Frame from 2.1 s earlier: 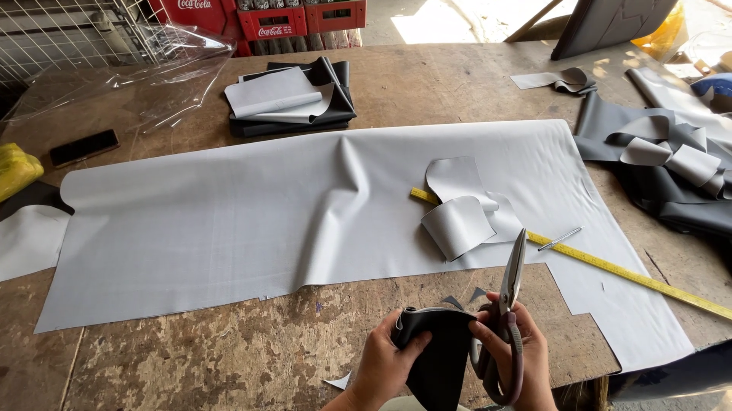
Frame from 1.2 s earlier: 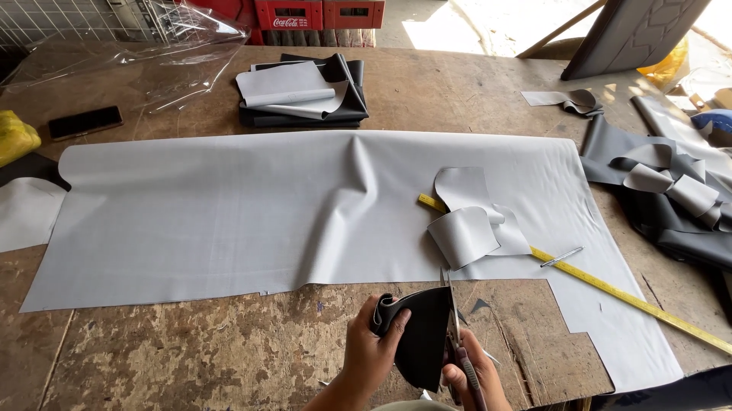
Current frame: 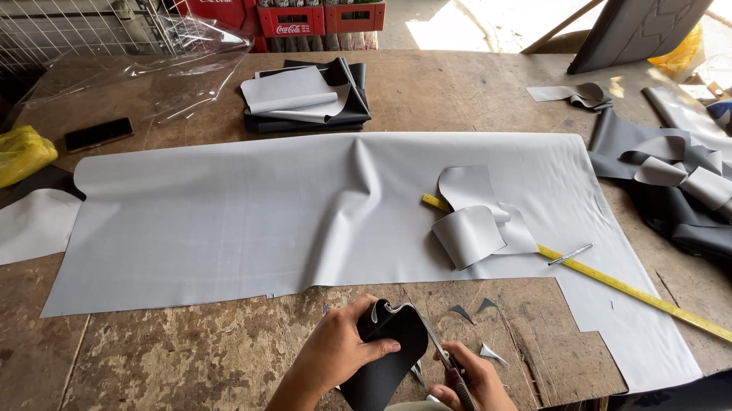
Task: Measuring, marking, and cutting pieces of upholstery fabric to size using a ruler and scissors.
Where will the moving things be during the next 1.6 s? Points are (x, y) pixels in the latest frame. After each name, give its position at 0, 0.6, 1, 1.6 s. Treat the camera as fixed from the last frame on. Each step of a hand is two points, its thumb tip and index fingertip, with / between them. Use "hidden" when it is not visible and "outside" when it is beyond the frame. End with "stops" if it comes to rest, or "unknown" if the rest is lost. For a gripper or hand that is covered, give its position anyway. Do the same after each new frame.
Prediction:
large scissors: (448, 363) (462, 358) (470, 356) (493, 397)
rounded black vinyl piece with grey backing: (387, 356) (395, 366) (434, 364) (460, 356)
left hand: (398, 348)/(385, 316) (401, 372)/(401, 333) (427, 366)/(419, 337) (435, 338)/(422, 316)
right hand: (428, 387)/(433, 359) (441, 369)/(448, 358) (459, 361)/(459, 348) (521, 383)/(525, 378)

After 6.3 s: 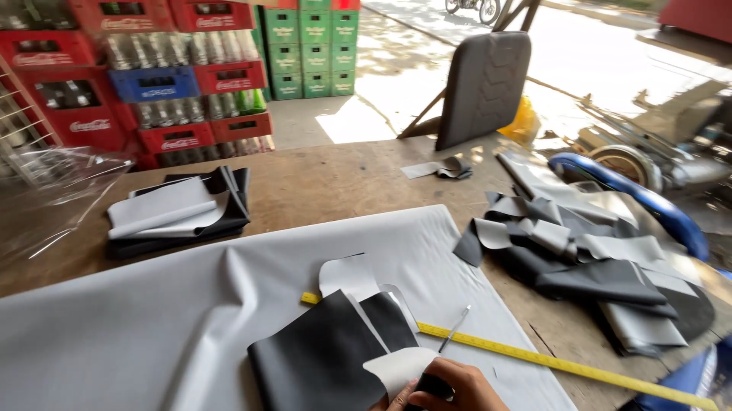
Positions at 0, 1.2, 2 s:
rounded black vinyl piece with grey backing: (403, 371) (408, 402) (463, 345)
left hand: (413, 382)/(399, 372) outside outside/(365, 369)
right hand: (410, 393)/(418, 384) (408, 402)/(410, 386) (502, 326)/(522, 326)

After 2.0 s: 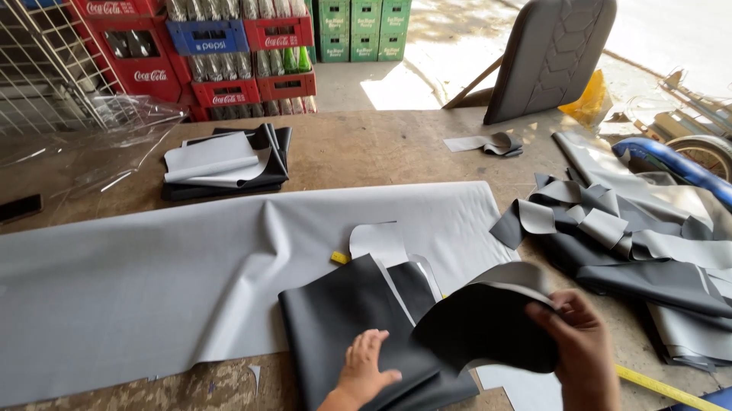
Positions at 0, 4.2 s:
rounded black vinyl piece with grey backing: (489, 322) (411, 288)
folded black vinyl sheets: (349, 325) (291, 364)
left hand: (400, 376)/(387, 332) outside

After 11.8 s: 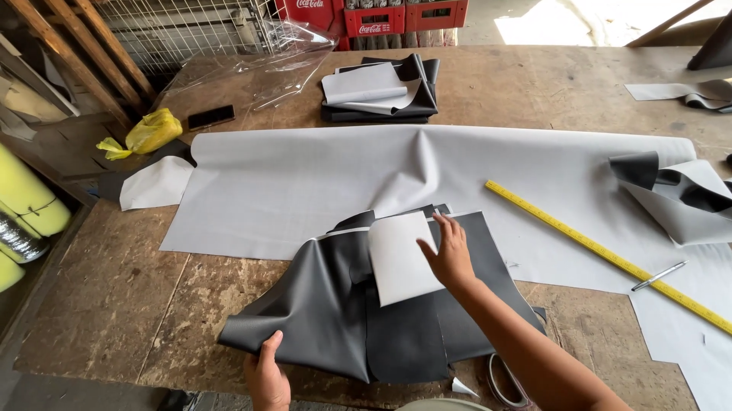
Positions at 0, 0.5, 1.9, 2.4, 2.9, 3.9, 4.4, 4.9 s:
rounded black vinyl piece with grey backing: (405, 285) (410, 282) (399, 306) (389, 291) (375, 183) (398, 213) stops
folded black vinyl sheets: (349, 299) (369, 301) (358, 294) (368, 298) (376, 301) (434, 294) (427, 294) hidden
long grey and black vinyl offcut: (675, 196) (675, 196) (675, 196) (675, 196) (675, 196) (675, 196) (675, 196) (726, 200)
right hand: (418, 247)/(431, 224) (412, 329)/(417, 308) (431, 265)/(432, 269) (389, 263)/(404, 259) (378, 172)/(380, 163) (426, 373)/(419, 365) (633, 280)/(614, 260) (631, 247)/(636, 242)

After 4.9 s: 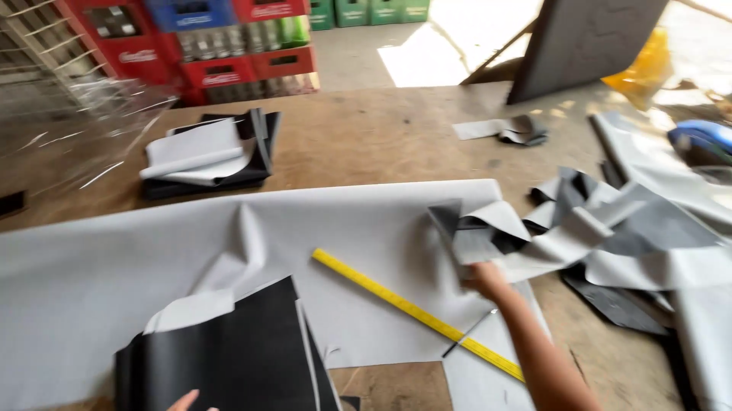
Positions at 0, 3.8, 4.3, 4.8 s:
stack of grey and black vinyl panels: (208, 153) (192, 223) (211, 408) outside
long grey and black vinyl offcut: (515, 242) hidden (511, 224) (511, 224)
grey-backed vinyl panel: hidden hidden (362, 302) (254, 374)

